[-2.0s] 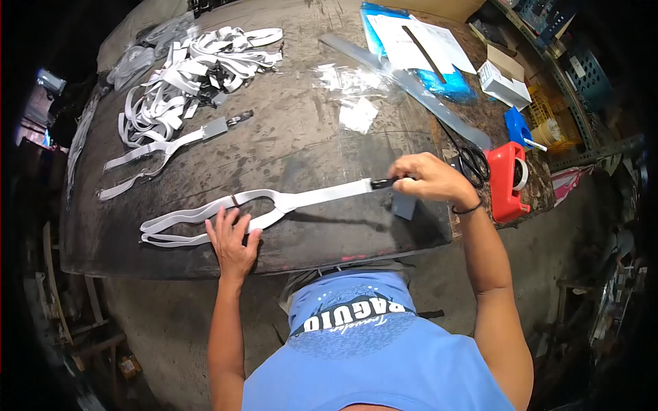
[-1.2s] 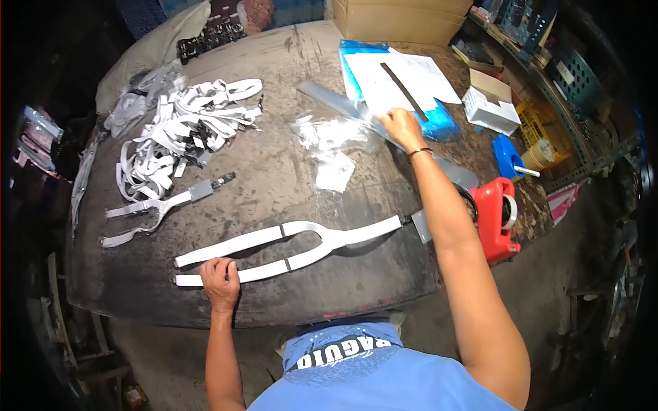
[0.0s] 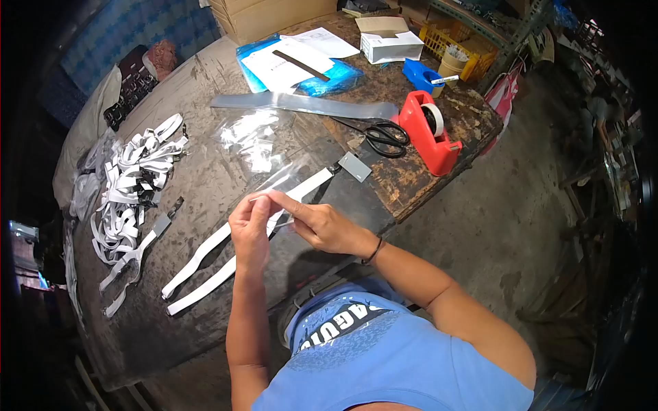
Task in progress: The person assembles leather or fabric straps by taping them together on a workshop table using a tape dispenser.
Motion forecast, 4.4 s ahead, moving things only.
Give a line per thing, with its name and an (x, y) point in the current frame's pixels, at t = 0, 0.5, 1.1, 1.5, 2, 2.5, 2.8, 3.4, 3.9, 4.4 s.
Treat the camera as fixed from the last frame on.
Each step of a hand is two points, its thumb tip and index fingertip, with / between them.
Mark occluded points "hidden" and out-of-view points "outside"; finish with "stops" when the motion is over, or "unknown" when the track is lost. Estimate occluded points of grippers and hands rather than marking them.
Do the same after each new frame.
black scissors: (372, 134) (372, 134) (372, 134) (370, 135) (408, 154) (412, 190) (412, 193) (411, 196) (410, 196) (415, 197)
clear plastic sleeve: (283, 190) (323, 212) (339, 216) (343, 218) (346, 216) (358, 215) (360, 214) stops
left hand: (262, 199)/(271, 191) (325, 200)/(328, 194) (346, 173)/(347, 174) (353, 167)/(353, 175) (360, 165)/(360, 173) (377, 160)/(376, 167) (381, 159)/(380, 165) (387, 160)/(384, 167) stops
right hand: (293, 226)/(273, 192) (338, 177)/(328, 172) (365, 162)/(363, 146) (390, 140)/(387, 131) (401, 176)/(401, 155) (416, 204)/(403, 180) (411, 209)/(407, 185) (406, 207)/(406, 187) (416, 195)/(404, 191) (407, 211)/(407, 194)

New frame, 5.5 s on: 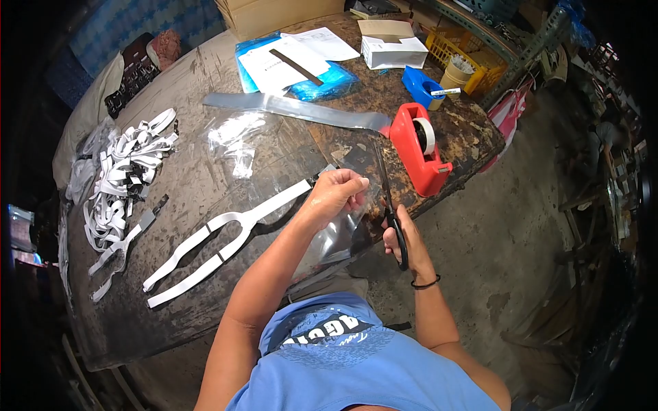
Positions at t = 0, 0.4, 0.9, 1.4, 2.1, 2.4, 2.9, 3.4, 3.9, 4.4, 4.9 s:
black scissors: (391, 211) (391, 210) (390, 182) (378, 183) stops
clear plastic sleeve: (334, 234) (334, 234) (338, 227) (362, 219) (289, 249) (219, 284) (244, 259) stops
clear plastic sleeve: hidden hidden hidden hidden hidden hidden hidden (305, 109) (297, 95) (144, 123) (189, 155)
left hand: (366, 179)/(363, 189) (368, 180)/(364, 190) (356, 173)/(354, 178) (342, 194)/(348, 197) (194, 322)/(192, 318) (142, 324)/(140, 319) (144, 335)/(133, 311) (135, 334)/(119, 321) (134, 265)/(120, 247) (146, 120)/(136, 97) (153, 201)/(149, 203)
right hand: (387, 235)/(385, 202) (385, 232)/(385, 200) (387, 198)/(402, 173) (351, 179)/(348, 168) (431, 132)/(415, 126) (289, 232)/(292, 239) (289, 178)/(291, 174) (302, 109)/(311, 95) (296, 72)/(301, 71) (130, 124)/(131, 112) (252, 119)/(251, 115)

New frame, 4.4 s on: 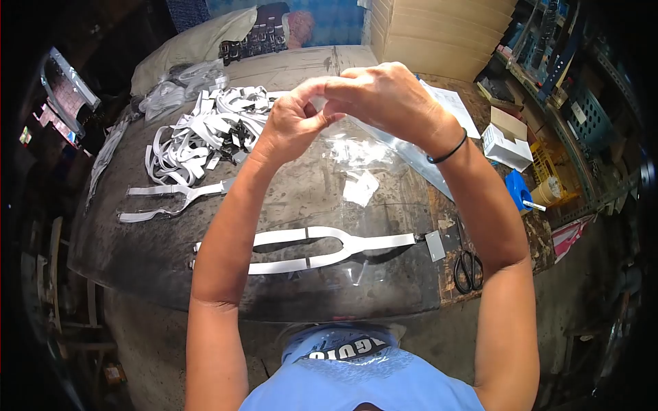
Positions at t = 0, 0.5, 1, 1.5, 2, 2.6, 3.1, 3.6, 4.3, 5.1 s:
black scissors: (465, 259) (465, 259) (465, 259) (465, 259) (465, 259) (463, 263) (489, 282) (468, 299) stops
clear plastic sleeve: (344, 118) (361, 172) (347, 206) (351, 139) (401, 190) (408, 228) (413, 228) (417, 232) (418, 231) (418, 226)
left hand: (339, 113)/(333, 80) (290, 189)/(282, 187) (391, 224)/(389, 185) (166, 188)/(171, 183) (356, 224)/(360, 226) (443, 256)/(440, 261) (460, 254)/(454, 259) (467, 257)/(461, 262) (471, 256)/(464, 262) (470, 262)/(464, 267)
right hand: (333, 108)/(339, 98) (427, 176)/(428, 172) (398, 219)/(414, 208) (458, 13)/(458, 18) (487, 154)/(499, 151) (471, 269)/(482, 251) (487, 300)/(482, 274) (470, 312)/(461, 290) (460, 313)/(464, 290) (459, 309)/(463, 288)

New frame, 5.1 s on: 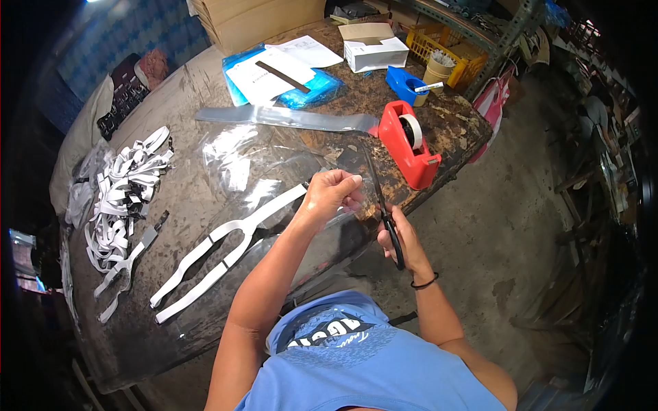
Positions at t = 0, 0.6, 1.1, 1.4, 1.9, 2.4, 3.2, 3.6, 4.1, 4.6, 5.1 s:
black scissors: (385, 212) (385, 210) (383, 208) (383, 205) (390, 188) (374, 189) stops
clear plastic sleeve: (278, 177) (279, 179) (274, 181) (273, 182) (234, 192) (90, 345) (177, 307) (177, 303) (145, 301) (135, 312) (124, 313)
left hand: (358, 177)/(358, 187) (359, 175)/(359, 187) (357, 176)/(357, 187) (360, 178)/(359, 190) (225, 177)/(237, 179) unknown
right hand: (376, 232)/(379, 207) (370, 227)/(379, 205) (380, 225)/(377, 205) (375, 223)/(377, 202) (388, 192)/(396, 168) (324, 212)/(320, 198) (166, 246)/(185, 274) (174, 278)/(163, 275) (138, 293)/(133, 289) (106, 300)/(107, 295) (97, 302)/(100, 295)

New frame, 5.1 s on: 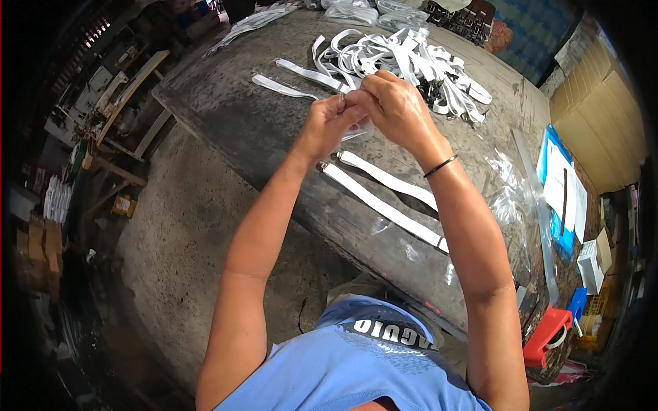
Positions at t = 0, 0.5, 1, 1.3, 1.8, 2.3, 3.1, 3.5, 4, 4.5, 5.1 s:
white Y-shaped suspenders: (447, 236) (447, 236) (447, 236) (447, 236) (447, 236) (483, 257) (463, 250) (467, 251) (476, 254) stops
clear plastic sleeve: (360, 144) (355, 134) (294, 115) (164, 119) (349, 214) (357, 216) (410, 197) (423, 193) (433, 191) (435, 190) (420, 198)
left hand: (365, 108)/(367, 111) (353, 106)/(354, 106) (222, 69)/(232, 73) (106, 107)/(115, 99) (312, 178)/(310, 177) (314, 176)/(312, 174) (422, 164)/(418, 162) (446, 157)/(446, 148) (464, 167)/(454, 169) (470, 153)/(464, 158) (457, 156)/(451, 160)
right hand: (359, 96)/(366, 99) (347, 98)/(354, 98) (378, 139)/(384, 131) (345, 163)/(355, 147) (354, 170)/(358, 152) (345, 156)/(352, 149) (436, 157)/(437, 148) (451, 153)/(456, 151) (469, 158)/(471, 158) (490, 159)/(488, 148) (493, 179)/(494, 157)

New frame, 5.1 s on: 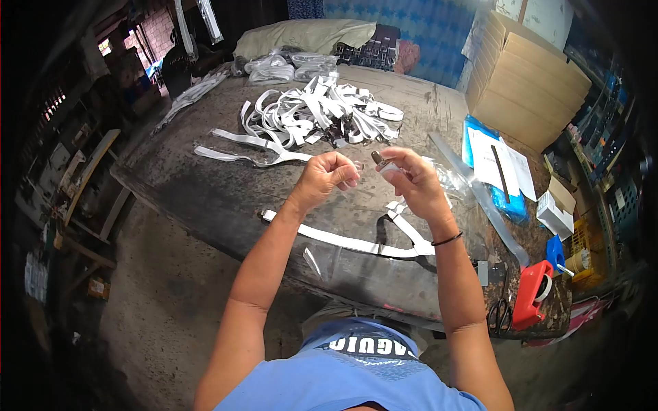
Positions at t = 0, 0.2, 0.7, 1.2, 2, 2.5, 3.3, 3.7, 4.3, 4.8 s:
clear plastic sleeve: (334, 211) (336, 211) (340, 205) (335, 212) (335, 212) (328, 210) (330, 205) (325, 194) (372, 104) (391, 151)
left hand: (353, 167)/(352, 173) (355, 169)/(357, 172) (356, 169)/(355, 180) (355, 169)/(354, 179) (364, 183)/(363, 185) (361, 190)/(358, 194) (378, 195)/(370, 194) (345, 196)/(350, 189) (354, 57)/(337, 39) (377, 138)/(400, 147)
right hand: (386, 172)/(382, 155) (383, 176)/(379, 161) (388, 175)/(384, 160) (385, 179)/(382, 164) (375, 183)/(373, 146) (391, 185)/(388, 177) (395, 177)/(392, 167) (407, 173)/(407, 177) (418, 141)/(413, 145) (410, 149)/(404, 152)

